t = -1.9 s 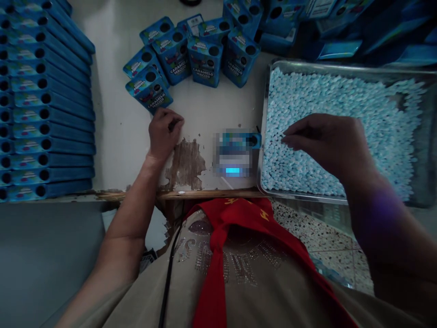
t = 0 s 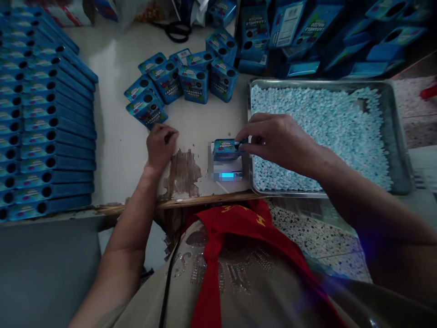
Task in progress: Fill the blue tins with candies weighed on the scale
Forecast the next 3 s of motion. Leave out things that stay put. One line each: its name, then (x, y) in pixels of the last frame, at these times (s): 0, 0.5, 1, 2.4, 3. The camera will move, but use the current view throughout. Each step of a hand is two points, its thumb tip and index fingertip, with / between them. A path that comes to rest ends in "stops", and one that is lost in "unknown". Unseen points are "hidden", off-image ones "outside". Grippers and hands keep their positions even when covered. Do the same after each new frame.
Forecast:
small pale blue candy: hidden hidden hidden (247, 134) (259, 129)
right hand: (239, 142)/(232, 146) (267, 148)/(263, 147) (269, 159)/(265, 156) (253, 139)/(239, 137) (261, 131)/(258, 133)

